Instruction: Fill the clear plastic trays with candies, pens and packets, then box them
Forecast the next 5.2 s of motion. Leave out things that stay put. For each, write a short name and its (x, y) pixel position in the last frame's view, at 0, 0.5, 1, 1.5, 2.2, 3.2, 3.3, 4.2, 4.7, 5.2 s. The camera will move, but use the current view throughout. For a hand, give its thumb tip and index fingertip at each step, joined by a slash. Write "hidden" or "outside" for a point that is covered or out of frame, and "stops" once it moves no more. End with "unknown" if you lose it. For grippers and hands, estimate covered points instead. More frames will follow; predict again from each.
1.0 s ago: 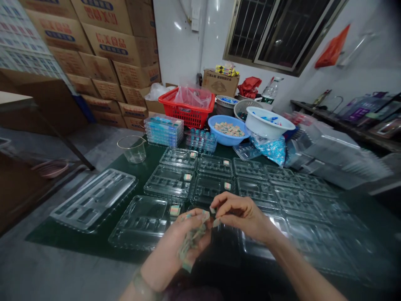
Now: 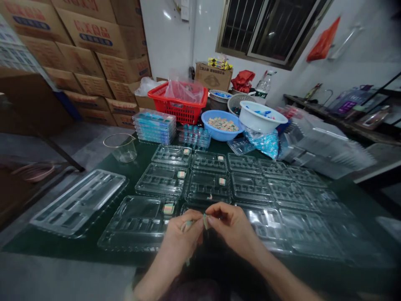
handful of small green-and-beige packets: (187, 230) (182, 236) (179, 237) (181, 238) (179, 238) (172, 235) (174, 235) (189, 241) (194, 240) (195, 243)
small stack of green-and-beige packets: (206, 221) (233, 198) (224, 210) (224, 218) stops
small beige packet: (210, 197) (210, 197) (210, 197) (210, 197) (210, 197) (218, 207) (224, 216) hidden hidden hidden
left hand: (207, 216)/(207, 227) (196, 208)/(198, 217) (192, 207)/(195, 215) (193, 209)/(196, 216) (192, 209)/(195, 215) (183, 209)/(186, 211) (186, 208)/(188, 211) (193, 203)/(206, 210) (194, 201)/(209, 217) (193, 201)/(208, 214)
right hand: (211, 218)/(207, 216) (235, 196)/(236, 195) (227, 206)/(226, 208) (229, 215)/(228, 220) (229, 215)/(227, 220) (223, 204)/(220, 208) (228, 213)/(225, 218) (208, 225)/(200, 223) (206, 224)/(203, 229) (201, 225)/(197, 224)

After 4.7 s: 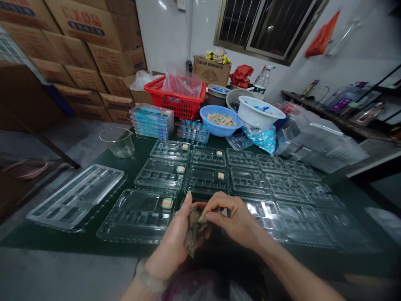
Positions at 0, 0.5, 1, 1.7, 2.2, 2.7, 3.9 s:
handful of small green-and-beige packets: (194, 231) (195, 234) (195, 229) (181, 221) (126, 206) (124, 217) (129, 220)
left hand: (193, 194)/(209, 209) (193, 194)/(208, 206) (192, 193)/(206, 203) (179, 193)/(193, 198) (116, 185)/(141, 181) (118, 193)/(137, 189) (128, 196)/(142, 192)
right hand: (206, 215)/(202, 221) (200, 217)/(196, 216) (208, 209)/(210, 214) (225, 209)/(226, 214) (224, 210)/(224, 214) (178, 216)/(179, 223) (174, 222)/(175, 219)

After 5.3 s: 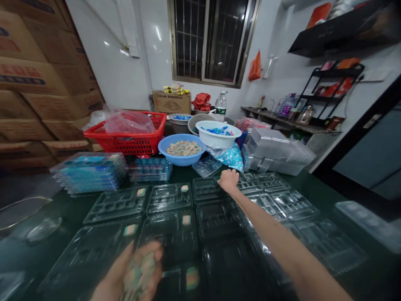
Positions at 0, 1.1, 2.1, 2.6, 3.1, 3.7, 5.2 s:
handful of small green-and-beige packets: hidden (161, 276) (165, 293) hidden hidden outside outside
small stack of green-and-beige packets: hidden (171, 295) outside outside outside (188, 267) (184, 270)
right hand: (222, 175)/(225, 176) (183, 291)/(180, 300) outside outside outside (192, 269)/(195, 275) (188, 275)/(183, 281)

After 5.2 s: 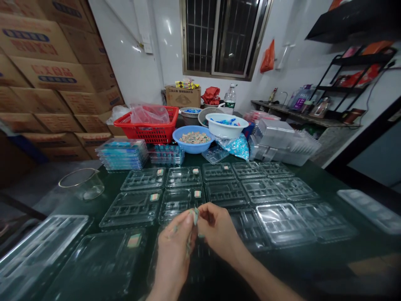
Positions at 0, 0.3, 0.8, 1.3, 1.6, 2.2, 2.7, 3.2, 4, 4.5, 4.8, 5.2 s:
handful of small green-and-beige packets: (189, 238) (189, 239) (192, 240) (194, 249) (198, 254) (199, 257) (198, 247) (196, 246) (196, 249) (189, 236) (188, 237) (186, 239)
small stack of green-and-beige packets: (195, 215) (194, 215) (199, 212) (202, 241) (204, 239) (207, 237) (210, 219) (207, 224) (211, 224) (236, 181) (233, 183) (233, 184)
left hand: (193, 214)/(192, 211) (192, 215)/(192, 208) (193, 214)/(196, 209) (185, 212)/(211, 228) (190, 217)/(212, 243) (196, 215)/(214, 237) (198, 217)/(210, 224) (204, 222)/(205, 229) (205, 221)/(208, 224) (199, 214)/(197, 211) (198, 216)/(196, 214) (197, 218)/(195, 217)
right hand: (198, 217)/(195, 220) (198, 219)/(193, 221) (203, 215)/(201, 216) (208, 241)/(206, 244) (209, 243)/(201, 244) (212, 239)/(212, 237) (215, 218)/(217, 219) (212, 225)/(213, 221) (216, 227)/(217, 222) (236, 179)/(238, 179) (234, 181)/(234, 181) (235, 182)/(237, 183)

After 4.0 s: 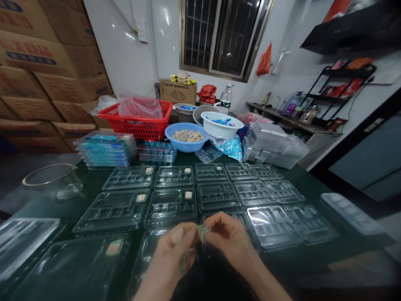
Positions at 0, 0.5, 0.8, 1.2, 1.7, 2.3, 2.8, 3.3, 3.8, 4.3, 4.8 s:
handful of small green-and-beige packets: (185, 259) (178, 244) (177, 245) (175, 247) (177, 255) (183, 262) (177, 256) (172, 251) (173, 250) (177, 255) (177, 257)
small stack of green-and-beige packets: (203, 232) (229, 184) (227, 185) stops
small stack of green-and-beige packets: hidden hidden hidden hidden hidden hidden hidden (187, 237) (189, 235) (194, 238) (182, 243)
left hand: (196, 228)/(199, 231) (190, 219)/(187, 215) (189, 221)/(187, 218) (187, 224)/(186, 222) (190, 228)/(189, 226) (196, 234)/(195, 241) (197, 245)/(196, 257) (185, 235)/(187, 245) (190, 239)/(191, 250) (172, 224)/(192, 233) (171, 223)/(191, 234)
right hand: (208, 234)/(209, 229) (229, 181)/(231, 181) (227, 183)/(227, 183) (228, 184)/(230, 185) (232, 185)/(227, 184) (200, 217)/(192, 210) (189, 243)/(186, 247) (195, 239)/(191, 239) (192, 238)/(190, 240) (196, 238)/(193, 241) (191, 245)/(183, 247)

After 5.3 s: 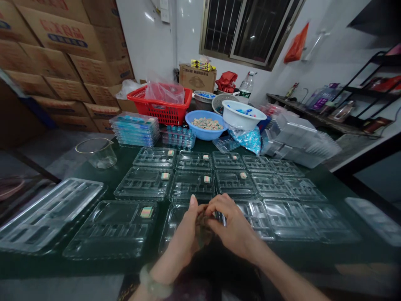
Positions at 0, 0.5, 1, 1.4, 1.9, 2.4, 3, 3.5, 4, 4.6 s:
handful of small green-and-beige packets: (202, 231) (199, 230) (194, 228) (197, 229) (200, 232) (197, 237) (201, 236) hidden hidden (208, 230)
small stack of green-and-beige packets: (205, 220) (208, 213) (213, 214) (210, 225) (207, 220) (215, 217) (217, 215) (219, 216) (224, 223) (238, 214)
left hand: (195, 196)/(214, 211) (196, 201)/(211, 208) (198, 205)/(204, 202) (202, 205)/(206, 202) (205, 207)/(209, 206) (207, 212)/(211, 212) (214, 214)/(214, 217) (216, 217)/(220, 211) (221, 226)/(228, 218) (212, 211)/(219, 205)
right hand: (211, 220)/(209, 221) (213, 213)/(212, 213) (218, 213)/(218, 214) (216, 225)/(214, 227) (215, 224)/(208, 226) (221, 219)/(221, 219) (221, 216)/(222, 218) (225, 220)/(226, 226) (229, 229)/(228, 218) (242, 218)/(241, 218)

